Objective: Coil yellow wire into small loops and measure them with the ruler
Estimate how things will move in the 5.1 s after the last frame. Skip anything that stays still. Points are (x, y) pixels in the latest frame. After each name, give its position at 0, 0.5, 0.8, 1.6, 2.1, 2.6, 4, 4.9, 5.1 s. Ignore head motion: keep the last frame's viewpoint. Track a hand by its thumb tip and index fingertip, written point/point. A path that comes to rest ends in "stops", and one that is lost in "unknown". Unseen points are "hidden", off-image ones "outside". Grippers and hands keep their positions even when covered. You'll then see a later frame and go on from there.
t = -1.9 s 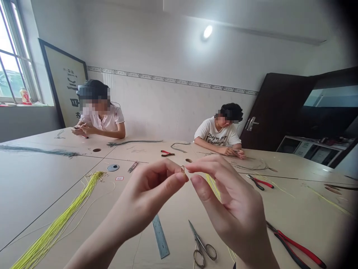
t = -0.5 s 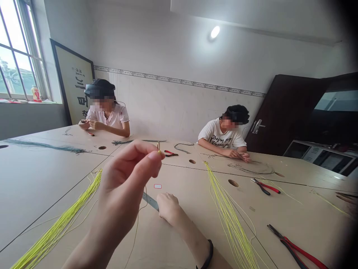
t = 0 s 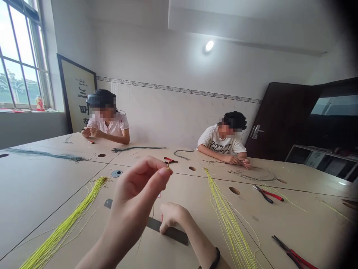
steel ruler: (150, 223) (181, 197) (206, 170) (185, 156) (162, 161) (193, 165) (186, 181) (293, 178) (253, 210)
yellow wire with small loop: (168, 167) (171, 168) (171, 168) (169, 168) (153, 153) (180, 170) (172, 170) (168, 167) (160, 166)
left hand: (169, 166)/(166, 181) (174, 167)/(173, 182) (174, 165)/(172, 180) (165, 166)/(171, 178) (154, 153)/(161, 160) (179, 168)/(183, 183) (171, 168)/(175, 181) (167, 164)/(169, 181) (162, 163)/(162, 178)
right hand: (159, 231)/(164, 228) (162, 178)/(160, 178) (202, 159)/(200, 166) (200, 194)/(191, 205) (189, 191)/(186, 195) (207, 165)/(192, 163) (192, 183)/(194, 197) (296, 172)/(310, 169) (330, 186)/(300, 199)

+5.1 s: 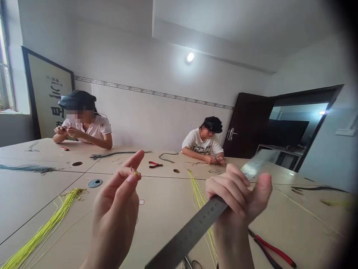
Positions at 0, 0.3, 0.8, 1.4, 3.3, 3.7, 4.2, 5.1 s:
steel ruler: (217, 205) (211, 212) (219, 202) (170, 215) (240, 198) (258, 207) (252, 208) (250, 210)
yellow wire with small loop: (135, 173) (147, 180) (159, 181) (165, 191) (149, 178) (157, 197) (161, 201) (161, 206)
left hand: (136, 169)/(136, 185) (147, 175)/(147, 193) (160, 176)/(161, 192) (165, 185)/(164, 202) (152, 175)/(151, 191) (165, 194)/(158, 212) (160, 198)/(162, 214) (170, 203)/(162, 218)
right hand: (268, 179)/(252, 191) (242, 172)/(237, 191) (226, 161)/(232, 188) (150, 213)/outside (287, 204)/(245, 191) (280, 194)/(247, 195) (280, 191)/(246, 198) (284, 192)/(245, 199)

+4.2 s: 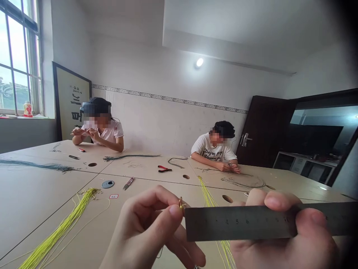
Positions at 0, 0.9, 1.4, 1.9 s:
left hand: (181, 202)/(182, 218) (194, 207)/(184, 222) (192, 208)/(186, 225) (195, 206)/(185, 222)
right hand: (313, 204)/(272, 210) (318, 207)/(271, 211) (317, 209)/(272, 213) (320, 210)/(272, 213)

